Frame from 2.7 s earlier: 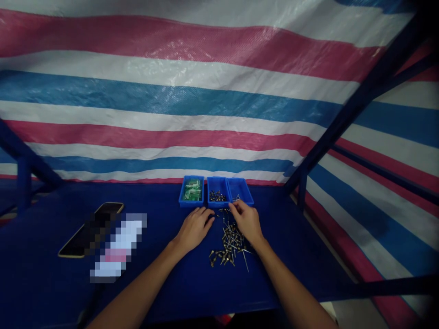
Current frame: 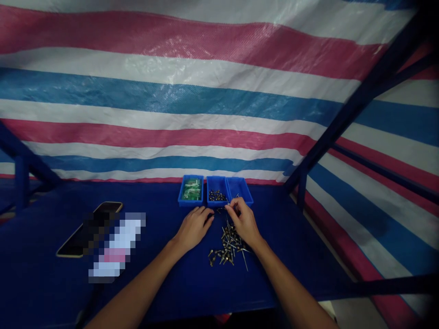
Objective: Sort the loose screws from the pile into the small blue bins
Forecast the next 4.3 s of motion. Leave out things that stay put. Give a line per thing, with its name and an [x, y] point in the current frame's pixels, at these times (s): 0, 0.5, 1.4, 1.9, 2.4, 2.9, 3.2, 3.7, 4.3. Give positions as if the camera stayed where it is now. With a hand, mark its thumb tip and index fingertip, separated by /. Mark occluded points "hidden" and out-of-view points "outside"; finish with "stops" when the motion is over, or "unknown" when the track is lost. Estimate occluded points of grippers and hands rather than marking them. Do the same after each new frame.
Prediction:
long thin silver screw: [228, 206] [226, 207] [221, 205] [227, 197] [243, 193] [242, 195] [240, 197] hidden hidden
right hand: [229, 206]/[230, 209] [227, 207]/[231, 211] [228, 207]/[222, 205] [234, 201]/[229, 201] [245, 196]/[241, 202] [244, 197]/[242, 204] [242, 199]/[242, 203] [229, 206]/[229, 203] [219, 223]/[221, 219]

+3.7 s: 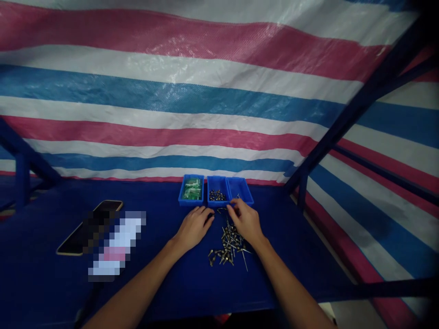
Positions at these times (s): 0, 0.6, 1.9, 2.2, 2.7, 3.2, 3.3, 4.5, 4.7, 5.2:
long thin silver screw: hidden hidden hidden hidden hidden [222, 222] [222, 221] [225, 206] [227, 206] [230, 203]
right hand: [230, 206]/[229, 203] [219, 222]/[221, 219] [222, 214]/[227, 218] [217, 224]/[225, 223] [218, 226]/[226, 224] [223, 222]/[224, 222] [223, 220]/[224, 222] [230, 208]/[223, 205] [229, 206]/[223, 206] [228, 205]/[231, 209]

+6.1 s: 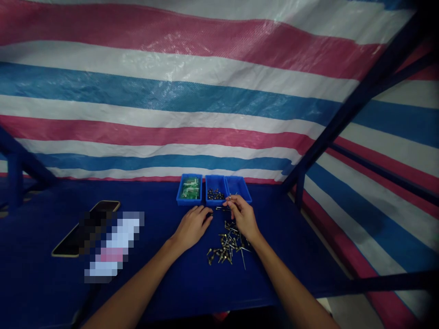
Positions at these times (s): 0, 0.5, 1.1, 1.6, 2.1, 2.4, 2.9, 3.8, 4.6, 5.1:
long thin silver screw: [229, 200] [227, 203] [227, 204] [233, 196] [244, 192] [243, 193] [242, 195] [243, 195] [242, 195] [235, 195]
right hand: [230, 201]/[227, 199] [227, 204]/[228, 205] [223, 208]/[230, 210] [232, 199]/[228, 201] [241, 194]/[238, 195] [241, 194]/[238, 195] [241, 193]/[237, 200] [243, 193]/[238, 198] [242, 193]/[238, 199] [235, 197]/[235, 206]

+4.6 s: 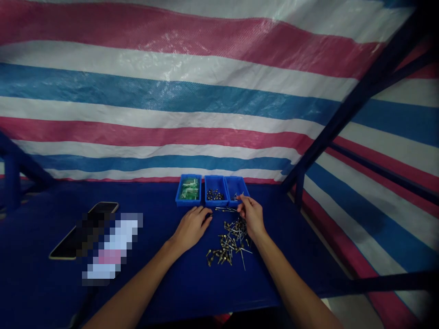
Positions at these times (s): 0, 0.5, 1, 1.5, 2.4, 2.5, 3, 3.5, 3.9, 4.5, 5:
long thin silver screw: hidden hidden hidden [221, 214] [221, 217] [221, 217] [221, 218] [221, 218] [221, 215] [217, 220] [215, 221]
right hand: [241, 193]/[237, 198] [234, 197]/[234, 206] [221, 216]/[220, 208] [223, 215]/[225, 214] [224, 217]/[225, 217] [224, 217]/[224, 217] [224, 218]/[226, 218] [224, 219]/[226, 218] [224, 217]/[224, 215] [221, 222]/[221, 221] [220, 223]/[219, 222]

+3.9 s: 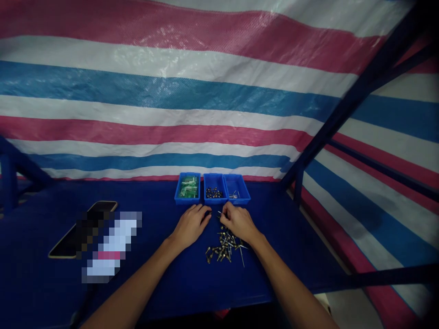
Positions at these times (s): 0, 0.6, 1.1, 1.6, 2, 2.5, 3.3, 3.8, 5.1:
long thin silver screw: [220, 213] [216, 218] [214, 220] [215, 218] [214, 216] [214, 215] [225, 202] stops
left hand: [210, 215]/[213, 211] [211, 213]/[213, 214] [212, 214]/[215, 214] [213, 214]/[213, 221] [211, 214]/[211, 219] stops
right hand: [223, 215]/[224, 213] [221, 220]/[220, 219] [219, 221]/[218, 220] [218, 220]/[218, 219] [217, 218]/[218, 217] [220, 217]/[218, 216] [223, 204]/[225, 208] [224, 202]/[222, 204] [222, 204]/[229, 209]

